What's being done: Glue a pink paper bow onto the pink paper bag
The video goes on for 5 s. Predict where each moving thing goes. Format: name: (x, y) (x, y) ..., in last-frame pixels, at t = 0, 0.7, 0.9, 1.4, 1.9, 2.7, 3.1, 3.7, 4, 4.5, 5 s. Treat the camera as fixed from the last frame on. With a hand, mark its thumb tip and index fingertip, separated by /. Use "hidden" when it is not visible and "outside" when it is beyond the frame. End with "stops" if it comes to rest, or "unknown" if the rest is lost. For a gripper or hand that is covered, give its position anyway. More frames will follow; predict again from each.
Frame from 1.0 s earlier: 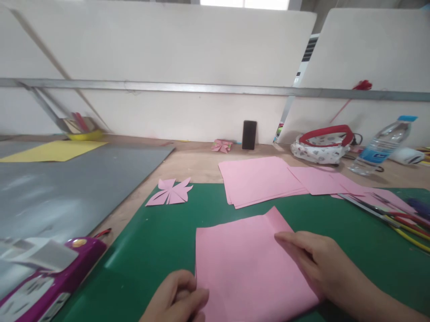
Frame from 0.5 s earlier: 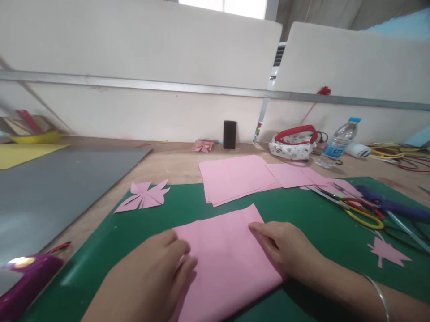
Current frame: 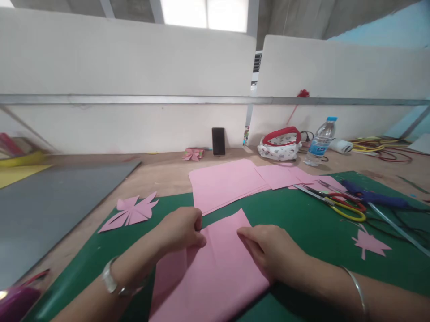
folded pink paper sheet: (214, 273) (234, 267) (241, 263) (249, 259) (252, 264) (246, 267) (250, 300) (240, 271) (231, 256) (233, 262) (235, 260)
left hand: (200, 240)/(198, 233) (208, 246)/(208, 245) (217, 244)/(222, 236) (230, 236)/(223, 250) (232, 243)/(229, 259) (227, 237)/(220, 250) (233, 261)/(230, 272) (218, 235)/(212, 244) (214, 225)/(211, 231) (253, 226)/(263, 232) (257, 242)/(268, 228)
right hand: (247, 239)/(249, 252) (253, 227)/(251, 221) (254, 222)/(251, 211) (264, 215)/(268, 219) (263, 207)/(267, 216) (262, 211)/(261, 216) (254, 249)/(253, 251) (261, 222)/(261, 230) (260, 209)/(258, 216) (258, 210)/(257, 217) (262, 205)/(257, 207)

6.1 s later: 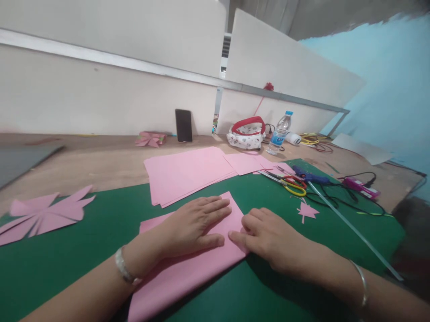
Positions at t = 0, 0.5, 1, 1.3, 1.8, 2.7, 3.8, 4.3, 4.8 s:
folded pink paper sheet: (190, 253) (190, 256) (192, 259) (193, 260) (189, 263) (197, 255) (216, 212) (207, 191) (196, 204)
left hand: (226, 244)/(232, 211) (224, 237)/(233, 211) (224, 237)/(233, 212) (223, 237)/(232, 212) (223, 238)/(233, 212) (191, 218)/(188, 209) (179, 186)/(182, 184) (168, 167)/(164, 171) (237, 247)/(243, 208)
right hand: (246, 244)/(233, 244) (249, 275)/(235, 262) outside/(206, 284) outside/(173, 316) outside/(177, 307) (221, 209)/(216, 199) (245, 185)/(252, 185) (237, 183)/(236, 186) (230, 200)/(238, 200)

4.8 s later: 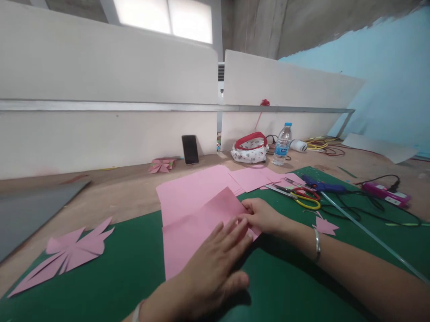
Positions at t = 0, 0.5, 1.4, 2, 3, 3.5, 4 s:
folded pink paper sheet: (205, 229) (234, 202) (211, 191) (222, 188) (192, 248) stops
left hand: (249, 277)/(252, 230) (252, 292)/(250, 248) (216, 210)/(217, 229) (212, 224)/(211, 210) unknown
right hand: (239, 221)/(247, 221) (258, 193)/(261, 193) (238, 219)/(238, 213) (247, 216)/(245, 206) (228, 258)/(238, 267) (228, 254)/(241, 260) (228, 254)/(240, 261)

